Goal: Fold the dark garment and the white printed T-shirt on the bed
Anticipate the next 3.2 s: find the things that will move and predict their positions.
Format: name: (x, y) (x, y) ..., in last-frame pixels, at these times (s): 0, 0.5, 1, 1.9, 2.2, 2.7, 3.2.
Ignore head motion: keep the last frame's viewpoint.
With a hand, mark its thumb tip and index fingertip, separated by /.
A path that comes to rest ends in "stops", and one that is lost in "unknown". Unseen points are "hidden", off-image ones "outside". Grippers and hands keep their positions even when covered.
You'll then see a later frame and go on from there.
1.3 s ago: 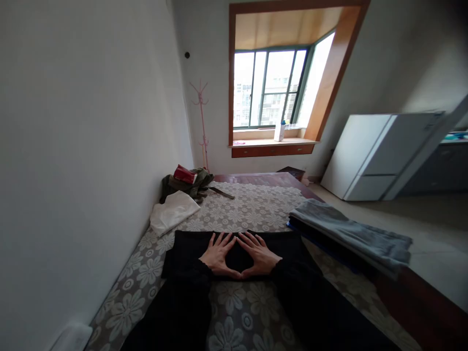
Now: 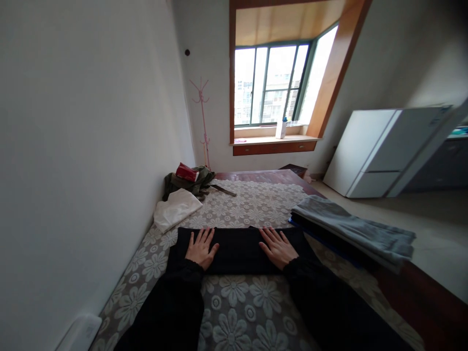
dark navy garment: (239, 251) (239, 251) (236, 251) (242, 252) (262, 249) stops
left hand: (218, 245)/(215, 229) (184, 248)/(175, 238) (187, 247)/(179, 239) (224, 223)/(213, 199) (228, 233)/(229, 225) (233, 251)/(228, 241) (234, 251)/(229, 238)
right hand: (261, 244)/(260, 229) (284, 244)/(283, 230) (249, 248)/(243, 240) (279, 223)/(255, 225) (281, 229)/(273, 226) (283, 244)/(290, 238) unknown

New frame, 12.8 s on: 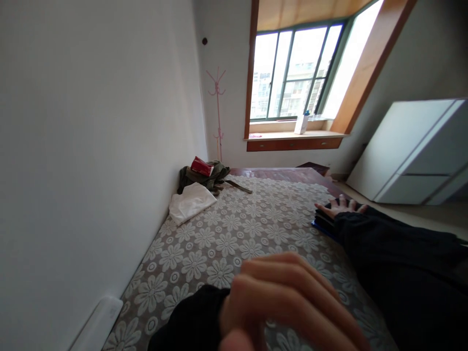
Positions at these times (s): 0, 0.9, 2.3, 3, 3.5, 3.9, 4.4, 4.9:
white printed T-shirt: (191, 202) (192, 198) (248, 195) (249, 228) (247, 227) (250, 228) (254, 263) (254, 265)
right hand: (317, 203)/(331, 200) (308, 205)/(313, 193) (296, 184)/(292, 186) (291, 221)/(292, 225) (287, 221)/(288, 219) (294, 218)/(292, 220) (333, 304)/(329, 303) (345, 315)/(334, 305)

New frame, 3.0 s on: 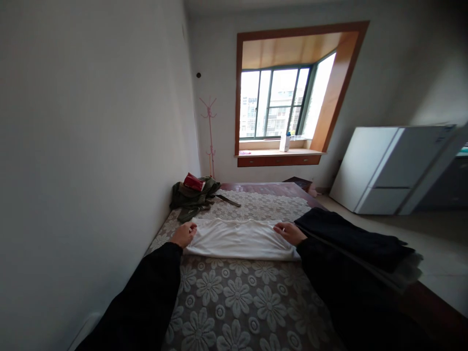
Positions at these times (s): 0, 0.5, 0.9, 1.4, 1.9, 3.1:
white printed T-shirt: (238, 240) (237, 239) (239, 239) (242, 272) (242, 275) (237, 240)
left hand: (195, 231)/(198, 229) (201, 229)/(199, 228) (201, 226)/(201, 226) (186, 296)/(189, 293) (174, 314)/(185, 301) (199, 223)/(199, 222)
right hand: (274, 231)/(275, 234) (272, 231)/(272, 230) (275, 227)/(274, 229) (306, 302)/(304, 303) (318, 313)/(309, 305) (274, 229)/(274, 229)

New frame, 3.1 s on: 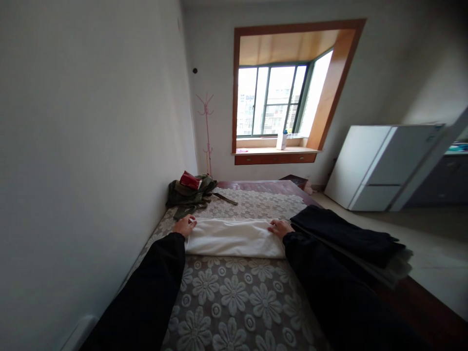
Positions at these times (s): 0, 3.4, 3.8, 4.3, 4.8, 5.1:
white printed T-shirt: (234, 238) (233, 210) (235, 228) (234, 228) (235, 225) (237, 247)
left hand: (195, 222)/(195, 221) (190, 200)/(187, 202) (194, 218)/(191, 213) (197, 211)/(195, 211) (187, 211)/(185, 211) (170, 263)/(173, 263)

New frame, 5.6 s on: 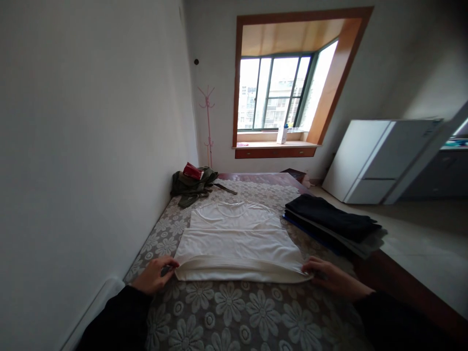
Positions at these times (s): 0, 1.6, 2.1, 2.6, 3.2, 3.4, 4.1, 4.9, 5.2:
white printed T-shirt: (237, 242) (243, 286) (242, 287) (243, 291) (238, 261) (237, 256) stops
left hand: (174, 272)/(179, 269) (149, 308)/(147, 308) (151, 327)/(149, 330) outside (194, 214)/(193, 210) (193, 211)/(192, 211) (199, 214)/(201, 214) (217, 230)/(213, 231) (218, 229)/(213, 231)
right hand: (311, 280)/(303, 277) (355, 313)/(349, 311) (359, 347)/(349, 337) outside (276, 215)/(272, 211) (274, 214)/(272, 210) (268, 218)/(266, 218) (256, 229)/(258, 231) (257, 229)/(258, 231)

